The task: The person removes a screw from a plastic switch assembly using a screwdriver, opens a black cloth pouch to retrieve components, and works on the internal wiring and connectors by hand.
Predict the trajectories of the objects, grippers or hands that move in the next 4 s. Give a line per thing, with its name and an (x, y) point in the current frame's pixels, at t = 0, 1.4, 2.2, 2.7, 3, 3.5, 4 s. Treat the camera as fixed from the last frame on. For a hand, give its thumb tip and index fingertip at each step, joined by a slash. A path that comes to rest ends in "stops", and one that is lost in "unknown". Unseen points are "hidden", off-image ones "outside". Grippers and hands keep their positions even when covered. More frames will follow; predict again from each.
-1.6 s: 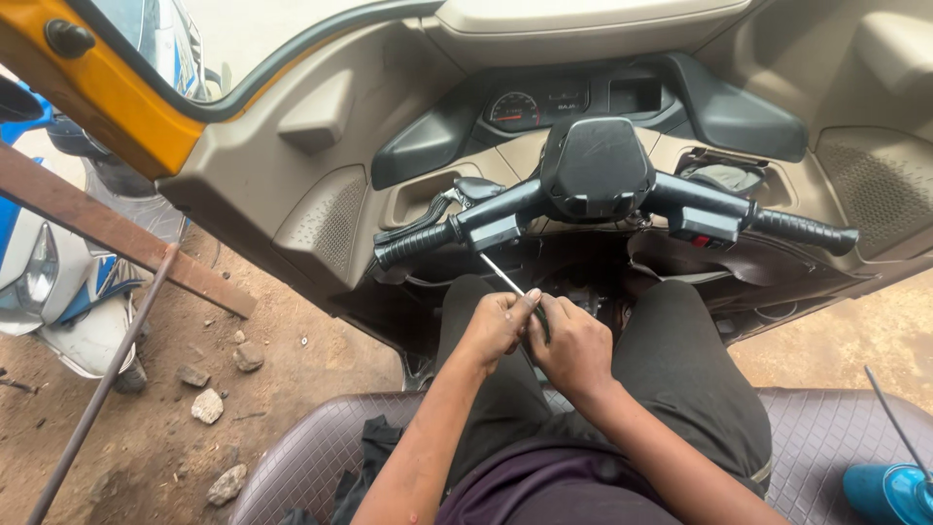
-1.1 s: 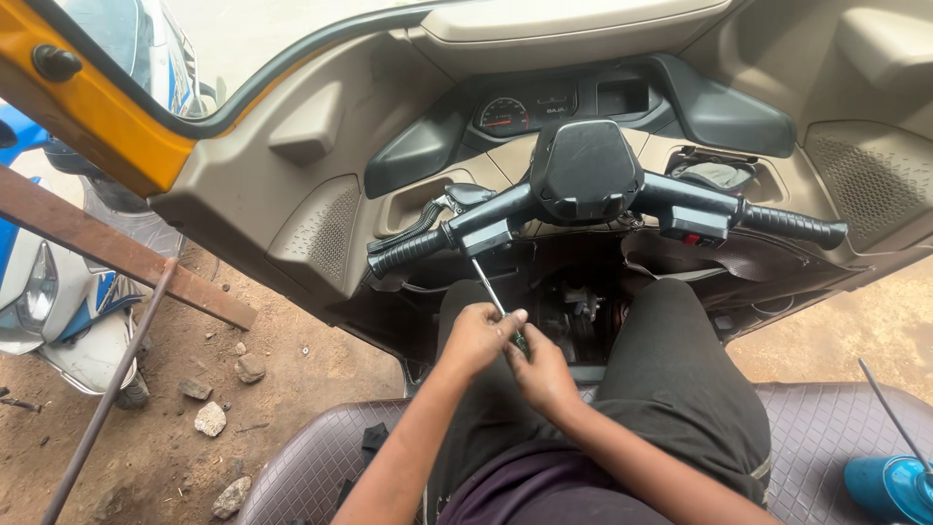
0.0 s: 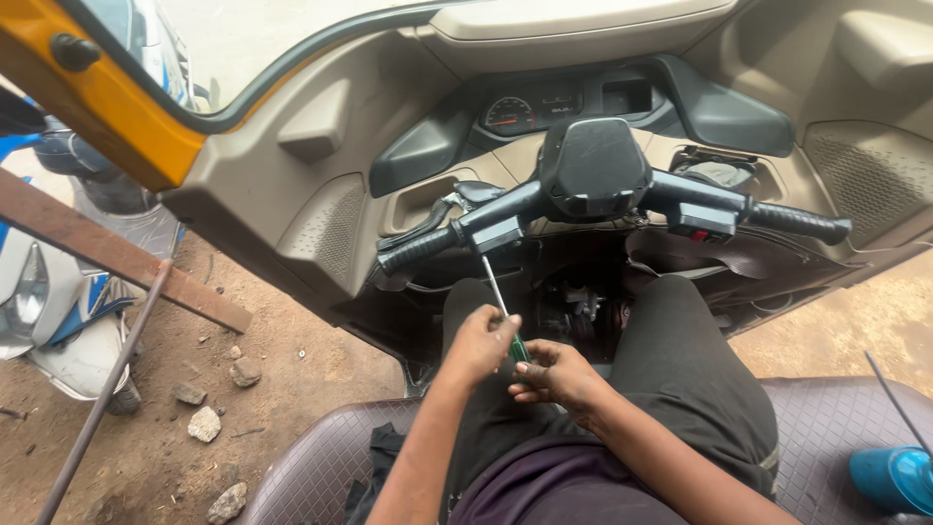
green-handled screwdriver: (507, 316) (515, 298) (512, 304) (527, 303) (517, 306) stops
left hand: (514, 318)/(508, 322) (526, 295)/(520, 303) (526, 305)/(520, 311) (540, 305)/(527, 317) (522, 306)/(522, 306) (525, 306)/(521, 312) (528, 307)/(516, 324)
right hand: (519, 363)/(511, 356) (527, 345)/(537, 338) (522, 348)/(520, 336) (529, 348)/(537, 343) (547, 333)/(525, 336) (524, 335)/(516, 345) (523, 353)/(530, 342)

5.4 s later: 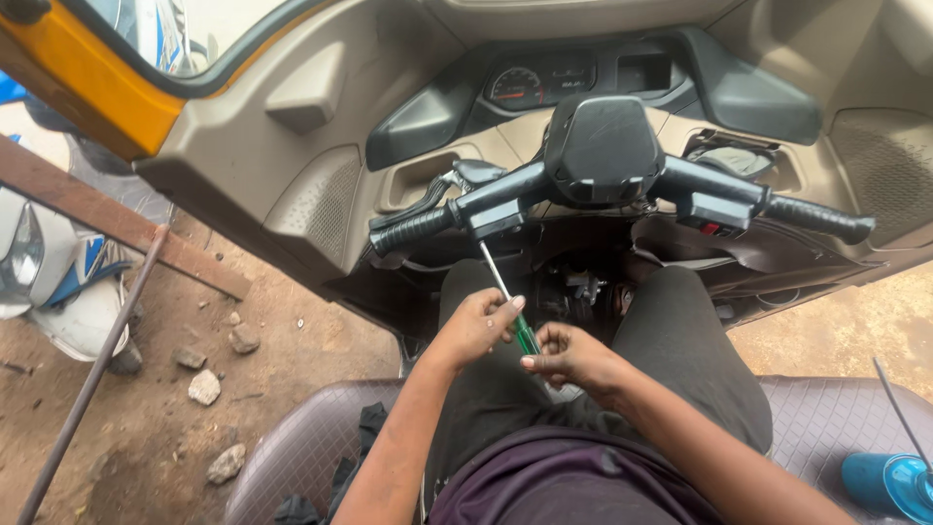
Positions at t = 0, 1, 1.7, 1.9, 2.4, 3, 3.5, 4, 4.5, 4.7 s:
green-handled screwdriver: (510, 302) (505, 298) (514, 299) (509, 301) (510, 302) (511, 297) (492, 291) (510, 303) stops
left hand: (520, 303)/(519, 313) (514, 292)/(517, 298) (510, 296)/(522, 286) (520, 295)/(514, 311) (508, 302)/(522, 298) (520, 296)/(516, 282) (514, 293)/(501, 305) (529, 293)/(511, 319) stops
right hand: (523, 362)/(534, 352) (520, 351)/(526, 353) (540, 334)/(515, 334) (522, 343)/(523, 341) (536, 353)/(528, 346) (538, 340)/(519, 332) (520, 335)/(521, 344) (532, 332)/(527, 353) stops

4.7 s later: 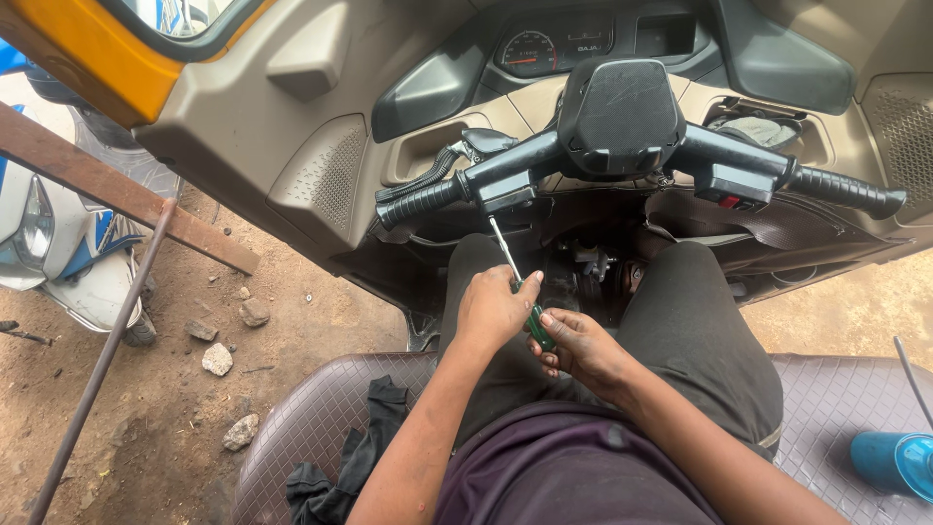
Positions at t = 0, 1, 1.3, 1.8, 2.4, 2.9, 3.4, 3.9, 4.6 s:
left hand: (539, 273)/(520, 297) (542, 278)/(538, 288) (524, 278)/(527, 279) (522, 279)/(521, 286) (527, 281)/(526, 286) (535, 279)/(526, 287) (526, 277)/(524, 276) (525, 273)/(531, 268) (522, 287)/(534, 287)
right hand: (543, 312)/(536, 332) (527, 318)/(525, 314) (536, 320)/(518, 307) (529, 323)/(510, 324) (533, 323)/(526, 335) (525, 342)/(538, 324) (525, 344)/(530, 338) (530, 334)/(530, 335) (538, 343)/(546, 347)

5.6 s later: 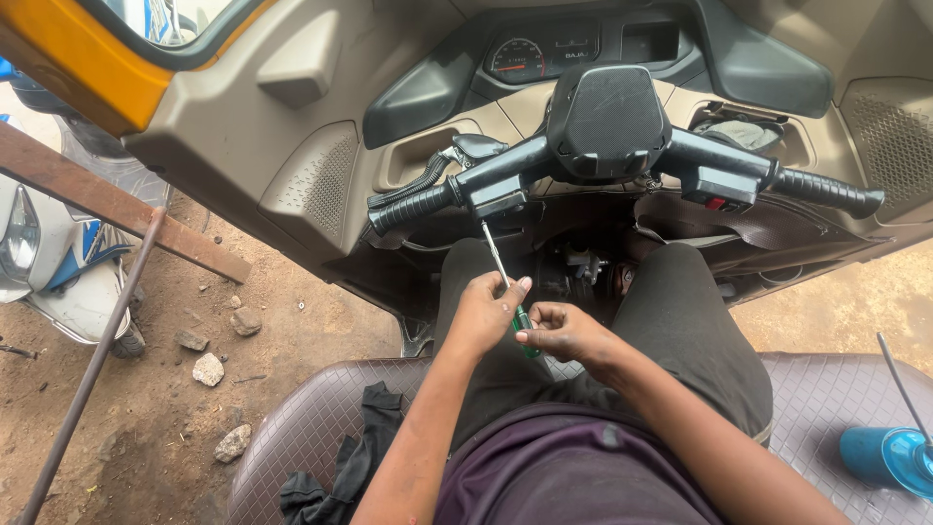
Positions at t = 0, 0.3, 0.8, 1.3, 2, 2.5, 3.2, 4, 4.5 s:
green-handled screwdriver: (509, 287) (510, 288) (510, 287) (510, 286) (510, 292) (503, 294) (465, 277) (480, 257) (464, 293)
plastic switch assembly: (500, 206) (500, 206) (500, 206) (500, 206) (500, 206) (500, 206) (498, 220) stops
left hand: (526, 280)/(521, 293) (516, 287)/(517, 276) (530, 288)/(520, 297) (514, 286)/(523, 278) (511, 290)/(522, 289) (514, 283)/(521, 291) (484, 271)/(486, 283) (498, 246)/(501, 255) (480, 284)/(477, 290)
right hand: (519, 337)/(536, 335) (545, 320)/(532, 325) (523, 337)/(541, 335) (534, 335)/(533, 347) (525, 344)/(534, 351) (555, 244)/(529, 245) (520, 201)/(497, 210) (521, 209)/(498, 215) (544, 213)/(497, 226)

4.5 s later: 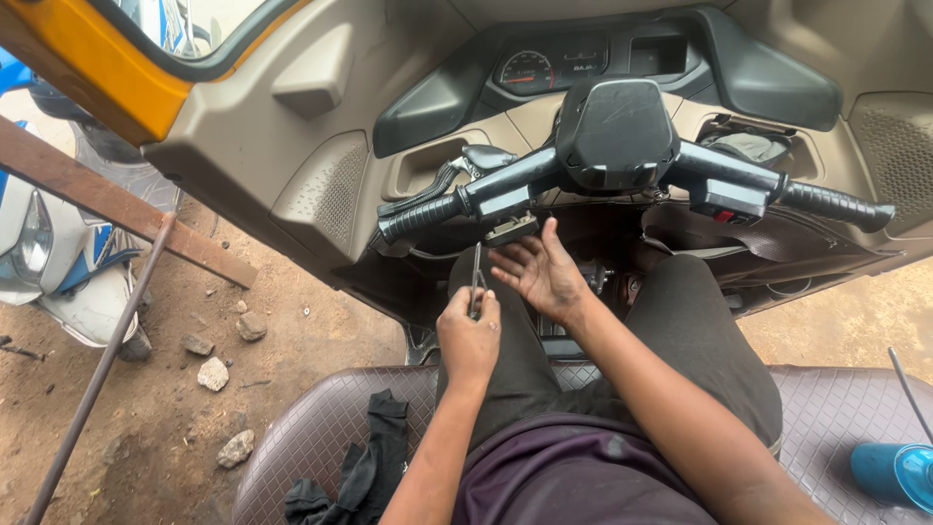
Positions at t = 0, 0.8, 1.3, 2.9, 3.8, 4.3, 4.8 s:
green-handled screwdriver: (474, 299) (552, 304) (481, 332) hidden hidden (357, 472) (357, 472)
black cloth with white print: (363, 464) (363, 464) (363, 464) (403, 425) (544, 311) (551, 272) (608, 270)
left hand: (491, 290)/(487, 296) (565, 307)/(558, 317) (493, 334)/(493, 328) (407, 473)/(392, 460) (486, 259)/(512, 268) (453, 224)/(459, 227) (524, 246)/(538, 258)
right hand: (555, 220)/(507, 232) (706, 113)/(707, 115) (684, 15)/(696, 13) outside (534, 317)/(525, 335) (623, 230)/(592, 241) (694, 205)/(662, 205)

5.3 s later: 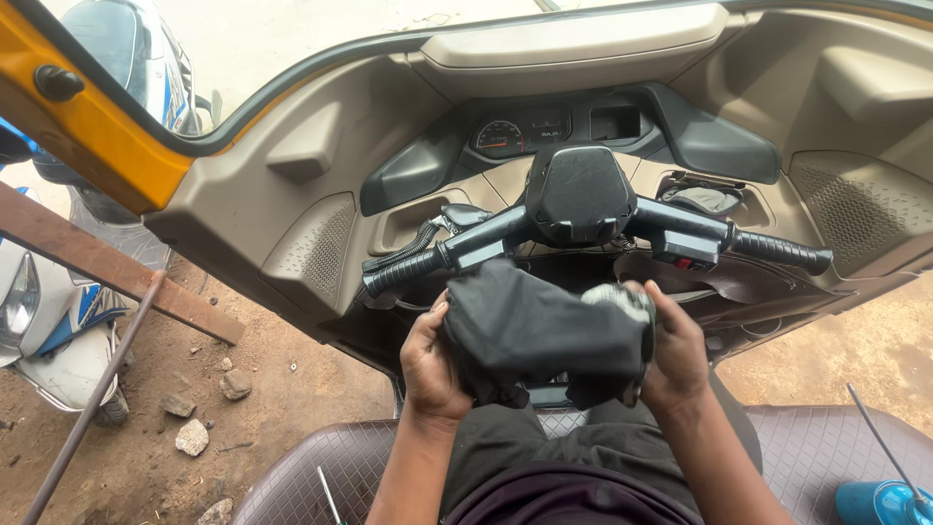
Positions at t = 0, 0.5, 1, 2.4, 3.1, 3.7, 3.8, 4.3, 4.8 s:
black cloth with white print: (545, 335) (555, 374) (547, 360) (512, 245) (558, 320) (545, 285) (546, 282) (551, 286) (538, 275)
plastic switch assembly: (489, 278) (489, 278) (489, 278) (489, 278) (489, 278) (510, 285) (511, 285) (517, 283) (511, 291)
left hand: (438, 306)/(472, 274) (483, 337)/(529, 318) (456, 292)/(465, 297) (432, 292)/(408, 236) (448, 271)/(475, 287) (498, 298)/(493, 281) (499, 297)/(495, 280) (499, 291)/(509, 286) (499, 294)/(504, 290)
right hand: (654, 286)/(631, 295) (524, 357)/(507, 378) (523, 338)/(509, 348) (479, 267)/(479, 249) (603, 292)/(581, 285) (544, 277)/(533, 284) (534, 283)/(529, 285) (542, 276)/(532, 281) (533, 285)/(527, 287)

